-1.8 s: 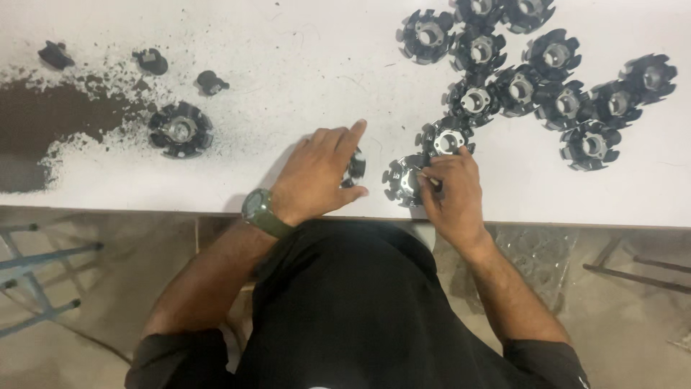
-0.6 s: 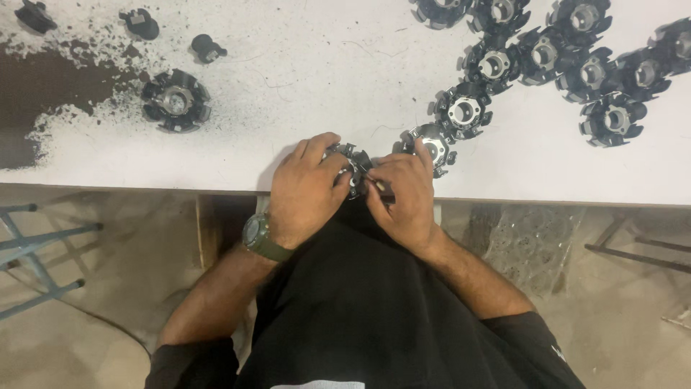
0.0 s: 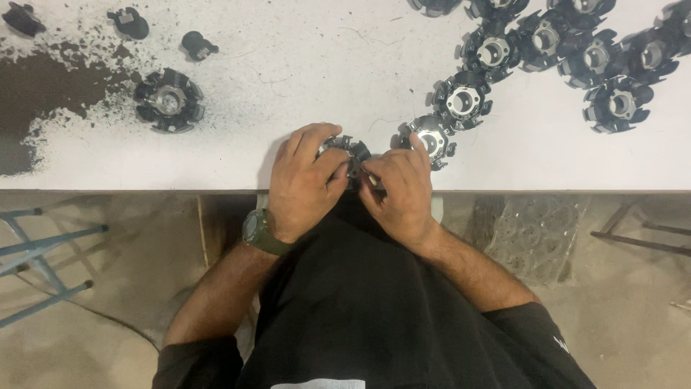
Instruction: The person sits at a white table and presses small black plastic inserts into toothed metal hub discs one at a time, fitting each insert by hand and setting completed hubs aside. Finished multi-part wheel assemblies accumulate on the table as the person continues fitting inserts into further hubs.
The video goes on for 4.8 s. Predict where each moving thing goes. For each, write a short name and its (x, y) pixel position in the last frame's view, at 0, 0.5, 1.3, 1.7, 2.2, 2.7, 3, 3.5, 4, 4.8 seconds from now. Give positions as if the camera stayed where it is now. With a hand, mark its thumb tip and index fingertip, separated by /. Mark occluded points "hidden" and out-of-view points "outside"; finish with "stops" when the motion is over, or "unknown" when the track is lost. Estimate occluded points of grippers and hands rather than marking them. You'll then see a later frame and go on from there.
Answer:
toothed hub disc: (343, 162) (349, 162) (349, 164) (344, 167) (347, 171) (351, 170) (353, 168) (362, 162) (407, 32) (407, 32)
toothed hub disc: (168, 100) (168, 100) (168, 100) (168, 100) (168, 100) (168, 100) (168, 100) (168, 100) (169, 98) (327, 164)
small blade with yellow grip: (371, 178) (371, 174) (370, 171) (376, 166) (374, 177) (372, 180) (368, 179) (373, 176) (390, 103) (355, 176)
left hand: (343, 168)/(343, 157) (350, 165)/(345, 159) (343, 163)/(335, 155) (338, 157)/(336, 146) (340, 158)/(339, 147) (337, 169)/(336, 160) (338, 172)/(335, 164) (341, 172)/(339, 162) (216, 104)/(137, 45) (327, 174)/(320, 160)
right hand: (364, 175)/(368, 165) (367, 173)/(370, 166) (370, 170)/(369, 164) (370, 163)/(372, 155) (365, 174)/(368, 164) (363, 180)/(365, 170) (361, 176)/(362, 168) (368, 172)/(364, 170) (394, 111)/(400, 105) (349, 177)/(349, 165)

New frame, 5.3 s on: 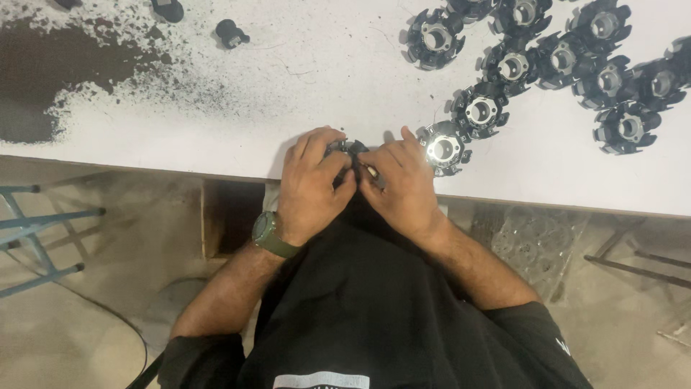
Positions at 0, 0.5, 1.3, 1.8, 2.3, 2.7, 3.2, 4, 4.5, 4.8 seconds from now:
left hand: (348, 173)/(345, 163) (346, 164)/(341, 161) (339, 163)/(340, 156) (348, 160)/(345, 156) (344, 162)/(340, 160) (337, 157)/(331, 145) (330, 152)/(328, 139) (333, 150)/(331, 138) (332, 150)/(333, 140) (335, 162)/(339, 149)

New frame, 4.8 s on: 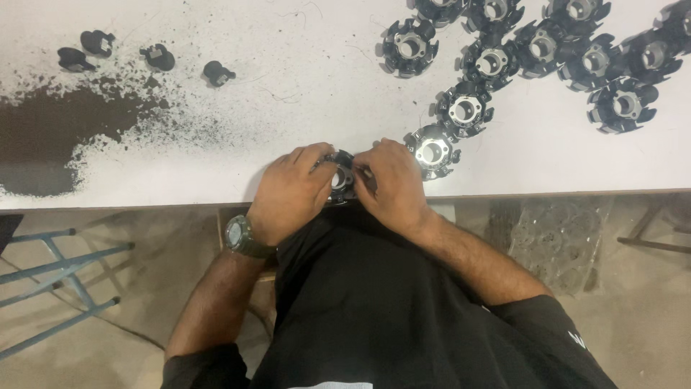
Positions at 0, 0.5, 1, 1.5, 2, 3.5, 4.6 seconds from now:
toothed hub disc: (336, 177) (335, 182) (327, 182) (310, 190) (371, 192) (672, 97) outside
small blade with yellow grip: (365, 174) (360, 183) (358, 184) (354, 186) (367, 125) (387, 112) (387, 112)
toothed hub disc: (593, 62) (593, 62) (593, 62) (593, 62) (593, 62) (593, 62) (633, 51)
toothed hub disc: (623, 105) (623, 105) (623, 105) (623, 105) (623, 105) outside outside
left hand: (328, 178)/(330, 165) (326, 172)/(326, 161) (324, 175)/(323, 167) (324, 180)/(320, 176) (366, 199)/(334, 141) (487, 164)/(516, 97) (489, 98)/(488, 64)
right hand: (357, 173)/(359, 164) (351, 185)/(351, 172) (351, 185)/(350, 174) (349, 184)/(345, 177) (364, 133)/(371, 114) (639, 105)/(682, 100) (571, 87)/(607, 56)

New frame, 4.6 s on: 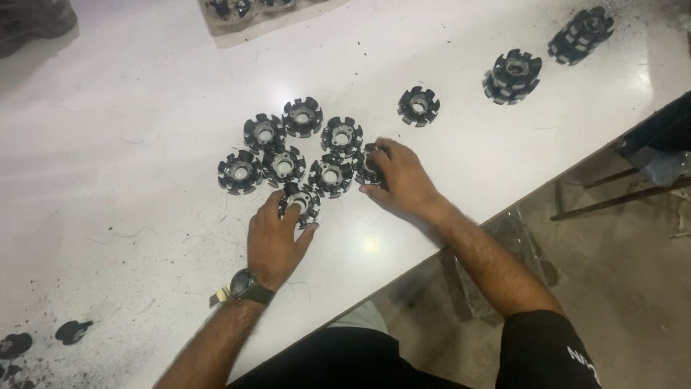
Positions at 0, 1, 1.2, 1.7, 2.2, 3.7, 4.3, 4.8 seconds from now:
small blade with yellow grip: (220, 296) (220, 296) (220, 296) (220, 296) (220, 296) outside outside outside
toothed hub disc: (298, 204) (287, 151) (295, 166) (435, 81) (435, 81) hidden hidden hidden
toothed hub disc: (374, 164) (353, 97) (344, 127) (524, 80) (524, 80) hidden hidden hidden
left hand: (315, 227)/(298, 205) (318, 171)/(294, 154) (321, 192)/(296, 167) (323, 156)/(291, 112) (283, 144)/(255, 103) outside outside outside
right hand: (368, 189)/(376, 160) (341, 132)/(358, 105) (340, 163)/(353, 135) (449, 148)/(465, 130) (355, 254)/(347, 221) (145, 213)/(166, 148) (245, 251)/(246, 201) outside

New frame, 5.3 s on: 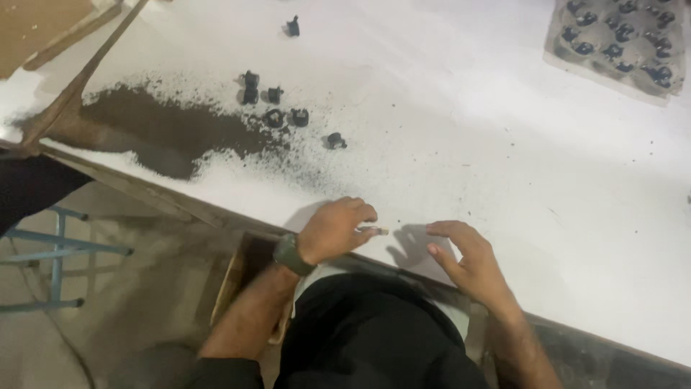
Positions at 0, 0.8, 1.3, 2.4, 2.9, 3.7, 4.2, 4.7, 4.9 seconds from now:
small blade with yellow grip: (375, 231) (438, 220) (492, 247) (463, 238) (461, 242) (445, 245) (435, 272) stops
small black plastic insert: (336, 140) (404, 191) (420, 218) (418, 244) (424, 248) (421, 251) stops
small black plastic insert: (273, 119) (354, 170) (403, 202) (428, 186) stops
left hand: (371, 225)/(367, 216) (415, 199)/(412, 178) (424, 234)/(404, 214) (414, 255)/(423, 237) (417, 253)/(428, 239) (413, 264)/(405, 252) (409, 261)/(413, 251) stops
right hand: (425, 252)/(424, 237) (442, 227)/(443, 218) (485, 255)/(496, 249) (435, 269)/(445, 249) (430, 275)/(444, 251) (418, 268)/(435, 256) (421, 275)/(431, 266) stops

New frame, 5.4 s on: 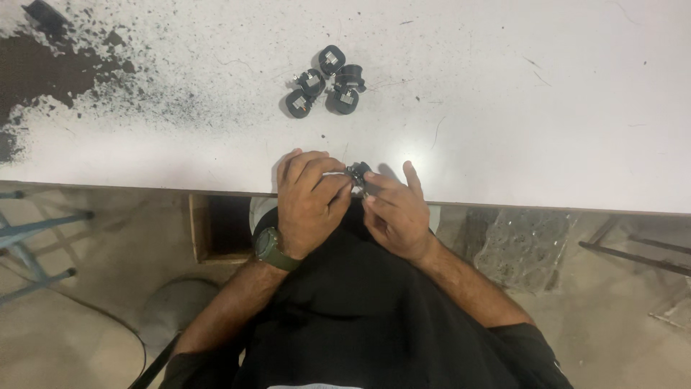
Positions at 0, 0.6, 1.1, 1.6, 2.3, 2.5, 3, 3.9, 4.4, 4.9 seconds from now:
small blade with yellow grip: (368, 196) (368, 190) (380, 158) (375, 163) (368, 165) (375, 163) (388, 175) (384, 210) (398, 202) (401, 158)
small black plastic insert: (358, 173) (358, 173) (360, 175) (359, 181) (356, 184) (361, 183) (363, 182) (370, 187) (381, 180) (459, 100)
small black plastic insert: (343, 100) (343, 100) (343, 100) (343, 100) (343, 100) (343, 100) (343, 100) (343, 100) (343, 100) (352, 143)
left hand: (348, 186)/(347, 179) (342, 186)/(337, 166) (343, 186)/(342, 163) (336, 190)/(340, 179) (349, 193)/(346, 187) (346, 183)/(344, 179) (348, 187)/(343, 188) (357, 194)/(351, 194) (366, 178)/(354, 175) (360, 154)/(346, 130)
right hand: (367, 199)/(369, 199) (373, 193)/(370, 194) (359, 188)/(369, 166) (356, 194)/(369, 175) (354, 199)/(366, 175) (359, 198)/(369, 174) (372, 194)/(379, 183) (374, 201)/(379, 199) (392, 187)/(396, 182) (397, 186)/(395, 169)

